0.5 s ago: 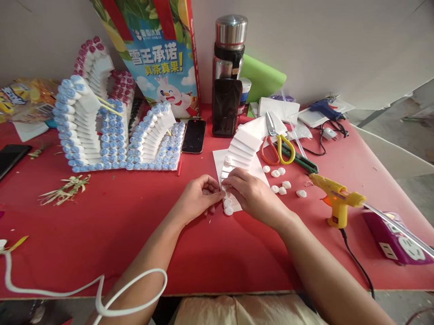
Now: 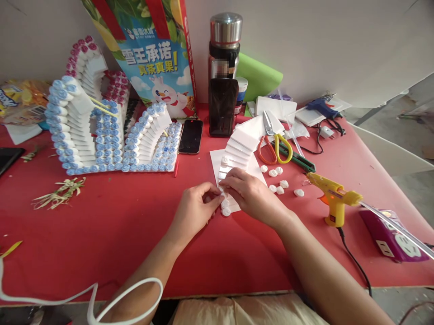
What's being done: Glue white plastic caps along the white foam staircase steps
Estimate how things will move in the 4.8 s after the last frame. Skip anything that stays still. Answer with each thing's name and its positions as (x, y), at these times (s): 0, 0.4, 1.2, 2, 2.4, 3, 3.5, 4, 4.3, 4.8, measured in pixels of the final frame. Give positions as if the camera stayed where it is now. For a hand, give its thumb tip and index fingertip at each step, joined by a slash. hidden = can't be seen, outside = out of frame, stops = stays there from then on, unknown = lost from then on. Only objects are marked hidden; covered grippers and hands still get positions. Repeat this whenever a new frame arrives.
white plastic cap: (280, 190) (280, 190) (280, 190) (280, 190) (280, 190) (280, 190) (280, 190) (280, 190) (280, 190) (294, 187)
left hand: (225, 196)/(221, 198) (225, 197)/(222, 199) (222, 197)/(225, 201) (223, 184)/(218, 188) (228, 187)/(222, 190) (223, 180)/(218, 191) (221, 179)/(211, 190) (246, 189)/(239, 199) (289, 196)/(289, 188) (296, 189)/(298, 187)
right hand: (229, 189)/(221, 190) (227, 189)/(221, 191) (228, 188)/(221, 191) (241, 185)/(233, 185) (230, 187)/(225, 191) (280, 211)/(280, 219) (335, 223)/(337, 228) (322, 198)/(326, 203) (320, 195)/(326, 207) (324, 195)/(331, 209)

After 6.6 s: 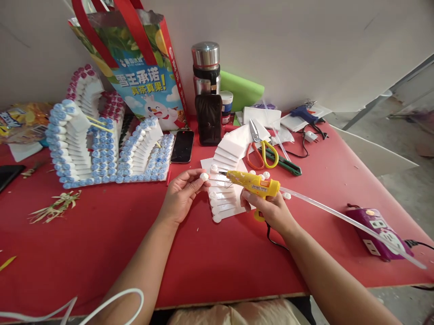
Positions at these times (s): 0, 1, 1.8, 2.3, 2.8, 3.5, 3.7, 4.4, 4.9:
yellow hot glue gun: (255, 184) (242, 200) (243, 198) (244, 198) (245, 198) (244, 199) (245, 199) (244, 199) (249, 200)
right hand: (245, 192)/(248, 204) (233, 212)/(243, 215) (230, 210)/(238, 213) (232, 208)/(238, 211) (233, 208)/(243, 213) (232, 210)/(243, 214) (233, 209)/(245, 214) stops

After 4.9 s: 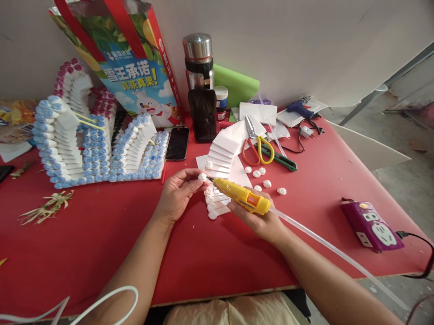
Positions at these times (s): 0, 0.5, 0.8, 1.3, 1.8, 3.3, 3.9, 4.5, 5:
yellow hot glue gun: (243, 196) (318, 184) (313, 185) (309, 187) stops
white plastic cap: (202, 178) (203, 178) (204, 178) (205, 182) (209, 186) (208, 187) (205, 186) stops
left hand: (203, 180)/(202, 173) (204, 182)/(202, 175) (205, 182)/(203, 174) (207, 187)/(207, 176) (213, 191)/(214, 176) (205, 191)/(212, 184) (204, 193)/(200, 193) (205, 194)/(201, 191) (205, 185)/(201, 190)
right hand: (230, 204)/(238, 211) (298, 186)/(297, 191) (297, 188)/(298, 192) (298, 198)/(309, 203) (308, 221)/(330, 218) (217, 187)/(222, 185) (208, 188)/(214, 185) (210, 184)/(212, 185) (217, 184)/(204, 178)

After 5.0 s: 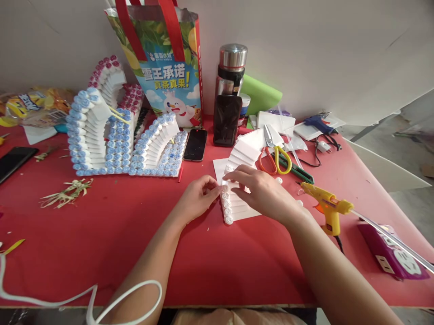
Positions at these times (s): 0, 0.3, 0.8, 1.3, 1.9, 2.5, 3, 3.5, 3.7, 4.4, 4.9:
white plastic cap: (224, 190) (225, 193) (225, 195) (225, 195) (226, 196) (227, 196) (227, 195) (227, 195) (228, 195) (228, 195) (232, 197)
left hand: (227, 187)/(220, 192) (230, 197)/(222, 197) (228, 197)/(222, 198) (228, 198)/(220, 200) (228, 197)/(221, 202) (226, 181)/(221, 183) (230, 185)/(224, 181) (232, 186)/(225, 180) (231, 186)/(224, 180) (232, 186)/(225, 179) (228, 182)/(225, 180)
right hand: (238, 187)/(226, 180) (232, 190)/(223, 191) (232, 189)/(226, 195) (232, 189)/(227, 195) (235, 189)/(227, 196) (238, 193)/(237, 194) (231, 196)/(231, 199) (230, 197)/(232, 199) (229, 196)/(234, 200) (230, 197)/(232, 198) (241, 195)/(231, 186)

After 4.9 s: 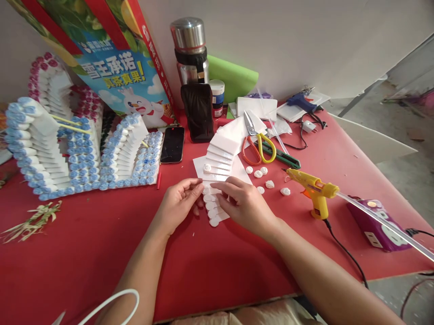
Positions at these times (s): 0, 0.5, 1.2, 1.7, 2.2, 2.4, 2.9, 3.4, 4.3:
white foam staircase: (219, 168) (219, 168) (232, 178) (230, 177) (218, 183) (217, 184) (213, 183) (214, 182) (210, 167)
left hand: (205, 186)/(205, 181) (207, 186)/(206, 184) (201, 197)/(214, 180) (204, 203)/(218, 181) (199, 187)/(202, 182) (204, 192)/(198, 191) (206, 193)/(202, 192) (206, 194)/(202, 191) (232, 192)/(224, 193)
right hand: (221, 196)/(211, 188) (224, 196)/(213, 190) (241, 171)/(239, 172) (243, 172)/(240, 172) (228, 181)/(229, 178) (225, 182)/(226, 180) (224, 182)/(224, 181) (224, 182)/(224, 179) (315, 213)/(330, 227)

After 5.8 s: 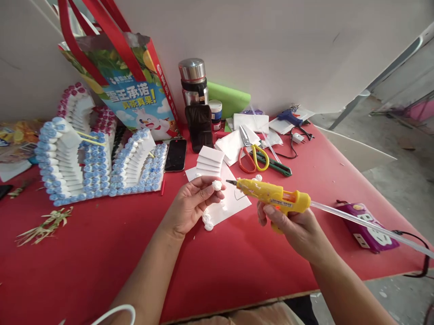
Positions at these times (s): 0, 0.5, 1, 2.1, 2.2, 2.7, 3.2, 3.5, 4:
yellow hot glue gun: (275, 196) (268, 201) (268, 201) (300, 191) (300, 189) (303, 191) (300, 196) stops
white plastic cap: (217, 185) (218, 187) (218, 186) (221, 188) (222, 189) (204, 195) (208, 197) (206, 192) (195, 199)
left hand: (217, 186)/(219, 180) (217, 187)/(219, 181) (217, 188)/(219, 182) (220, 191)/(223, 184) (223, 192)/(224, 184) (207, 201)/(210, 193) (207, 202)/(214, 195) (201, 201)/(210, 195) (187, 193)/(188, 180)
right hand: (265, 207)/(262, 218) (257, 214)/(260, 225) (257, 214)/(260, 223) (291, 198)/(299, 211) (291, 197)/(297, 208) (297, 219)/(312, 205) (237, 211)/(234, 202) (207, 197)/(209, 195) (207, 187)/(211, 185)

